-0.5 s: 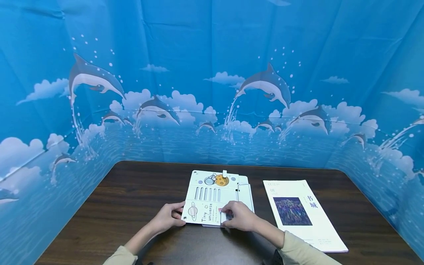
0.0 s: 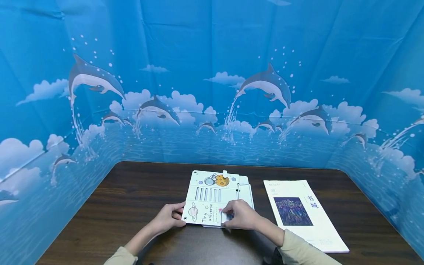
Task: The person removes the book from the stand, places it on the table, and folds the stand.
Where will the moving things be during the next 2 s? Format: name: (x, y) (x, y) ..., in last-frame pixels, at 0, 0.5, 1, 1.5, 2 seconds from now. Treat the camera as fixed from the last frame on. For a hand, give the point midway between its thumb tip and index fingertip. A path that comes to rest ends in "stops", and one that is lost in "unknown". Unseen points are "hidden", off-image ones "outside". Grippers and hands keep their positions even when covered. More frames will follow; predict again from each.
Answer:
right hand: (218, 219) (216, 217) (221, 188) (222, 181) (221, 177)

